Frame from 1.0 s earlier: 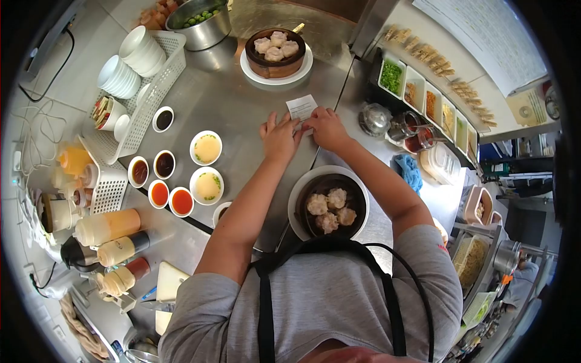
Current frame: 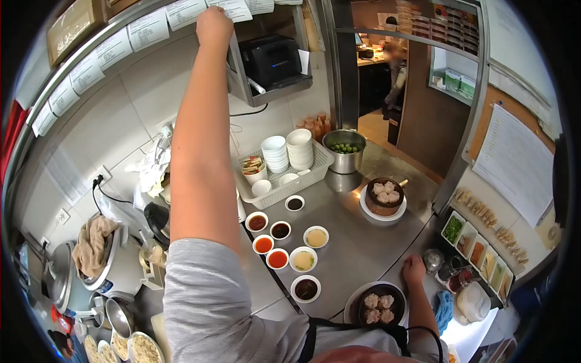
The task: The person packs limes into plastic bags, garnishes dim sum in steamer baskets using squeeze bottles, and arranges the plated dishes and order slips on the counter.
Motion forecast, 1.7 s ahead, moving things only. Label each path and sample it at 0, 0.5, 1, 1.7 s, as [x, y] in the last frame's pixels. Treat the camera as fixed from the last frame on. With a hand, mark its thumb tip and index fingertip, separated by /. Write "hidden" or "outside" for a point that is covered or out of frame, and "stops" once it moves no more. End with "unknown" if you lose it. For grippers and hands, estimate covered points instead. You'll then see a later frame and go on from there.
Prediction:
larger white order slip: [185, 12] [184, 13] [191, 13] [328, 232]
left hand: [221, 16]/[221, 11] [210, 13]/[201, 10] [188, 30]/[193, 31] [321, 244]/[320, 235]
right hand: [409, 262]/[409, 261] [410, 262]/[409, 261] [409, 261]/[411, 260] [491, 214]/[493, 206]

